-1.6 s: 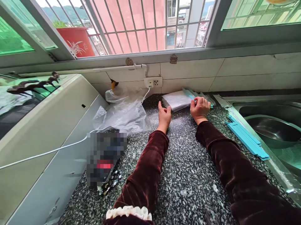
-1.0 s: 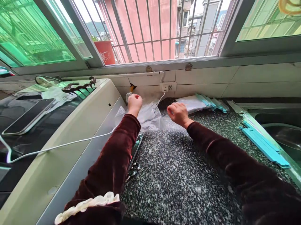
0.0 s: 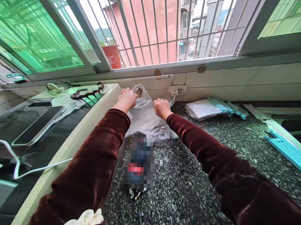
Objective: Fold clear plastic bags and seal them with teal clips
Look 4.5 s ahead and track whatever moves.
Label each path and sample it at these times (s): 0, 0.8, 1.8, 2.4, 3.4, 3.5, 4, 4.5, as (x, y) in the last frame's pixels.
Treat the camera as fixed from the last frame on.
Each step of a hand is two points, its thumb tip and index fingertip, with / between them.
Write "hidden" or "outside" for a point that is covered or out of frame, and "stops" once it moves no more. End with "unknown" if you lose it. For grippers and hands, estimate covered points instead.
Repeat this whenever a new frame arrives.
clear plastic bag: (145, 114) (209, 134) (206, 144) (213, 137) (222, 169) (227, 176) (230, 192) (220, 191)
left hand: (134, 102)/(136, 104) (201, 151)/(200, 155) (199, 148)/(200, 149) (197, 148)/(196, 144) (205, 209)/(199, 208) (207, 219)/(201, 218) outside/(206, 209) (202, 172)/(195, 175)
right hand: (155, 106)/(154, 104) (252, 143)/(245, 143) (251, 152)/(243, 149) (257, 148)/(250, 145) (245, 148)/(241, 148) (242, 146)/(238, 148) (235, 154)/(233, 153) (242, 158)/(236, 159)

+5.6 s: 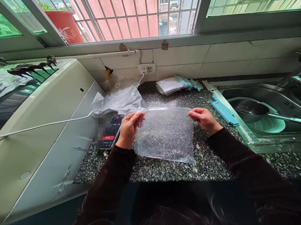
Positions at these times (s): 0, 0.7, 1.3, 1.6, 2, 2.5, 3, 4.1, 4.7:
clear plastic bag: (166, 134) (172, 137) (172, 137) (170, 136) (174, 128) (176, 128) (168, 126) (173, 125) (168, 126)
left hand: (140, 114)/(144, 115) (147, 121)/(149, 117) (146, 117)/(146, 117) (144, 116)/(144, 117) (150, 119)/(149, 116) (152, 125)/(154, 125) (147, 122)/(147, 122) (141, 122)/(144, 121) (145, 100)/(144, 100)
right hand: (189, 112)/(189, 115) (188, 112)/(190, 115) (188, 113)/(189, 115) (188, 112)/(188, 115) (192, 107)/(192, 110) (192, 108)/(195, 110) (196, 143)/(196, 135) (194, 127)/(192, 125) (191, 128)/(193, 132)

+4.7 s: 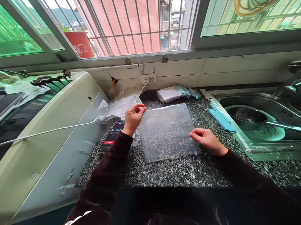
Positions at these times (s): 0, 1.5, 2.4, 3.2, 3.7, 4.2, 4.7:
clear plastic bag: (167, 132) (172, 140) (170, 137) (173, 128) (171, 125) (169, 123) (170, 122)
left hand: (146, 108)/(145, 107) (159, 135)/(158, 126) (151, 156)/(154, 155) (173, 154)/(173, 146) (152, 132)/(153, 133) (161, 134)/(162, 135) (161, 136)/(162, 136)
right hand: (188, 134)/(191, 139) (181, 117)/(182, 117) (194, 135)/(189, 134) (177, 144)/(175, 145) (193, 126)/(187, 125) (172, 136)/(170, 133) (173, 132)/(173, 134)

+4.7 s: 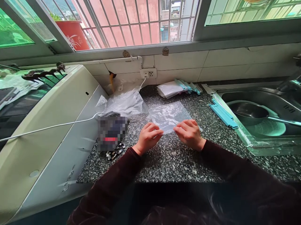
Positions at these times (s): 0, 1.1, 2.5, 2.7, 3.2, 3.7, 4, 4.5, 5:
clear plastic bag: (171, 117) (172, 120) (170, 117) (169, 117) (167, 117) (167, 119) (166, 119) (165, 119) (164, 118)

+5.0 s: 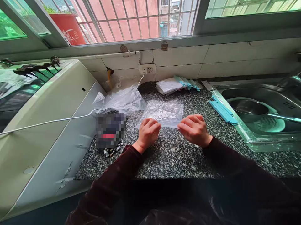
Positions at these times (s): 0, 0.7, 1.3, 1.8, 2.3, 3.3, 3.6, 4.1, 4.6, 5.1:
clear plastic bag: (163, 114) (163, 114) (163, 115) (162, 114) (164, 110) (168, 110) (168, 110) (168, 111) (167, 112) (166, 113)
left hand: (159, 125)/(161, 128) (157, 124)/(158, 126) (168, 140)/(167, 134) unknown
right hand: (178, 126)/(178, 128) (181, 123)/(182, 125) (182, 122)/(181, 124) (182, 122)/(182, 124) (187, 117)/(187, 120) (185, 117)/(186, 119) (184, 119)/(183, 121) (182, 121)/(181, 122) (179, 123)/(178, 124) (176, 126)/(176, 124)

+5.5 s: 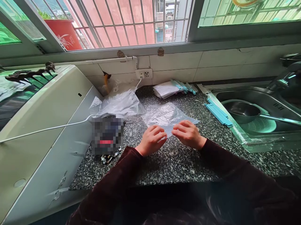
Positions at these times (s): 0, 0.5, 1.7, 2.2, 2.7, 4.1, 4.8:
clear plastic bag: (166, 118) (170, 121) (169, 120) (168, 123) (168, 118) (168, 141) (172, 149)
left hand: (168, 137)/(167, 136) (147, 125)/(151, 123) (147, 131)/(153, 125) (149, 128)/(152, 128) (148, 124)/(147, 128) (160, 133)/(160, 133) (168, 140)/(168, 136)
right hand: (174, 131)/(173, 134) (186, 128)/(182, 130) (194, 122)/(191, 123) (189, 126)/(187, 126) (188, 123)/(190, 128) (188, 128)/(189, 129) (188, 127)/(191, 129)

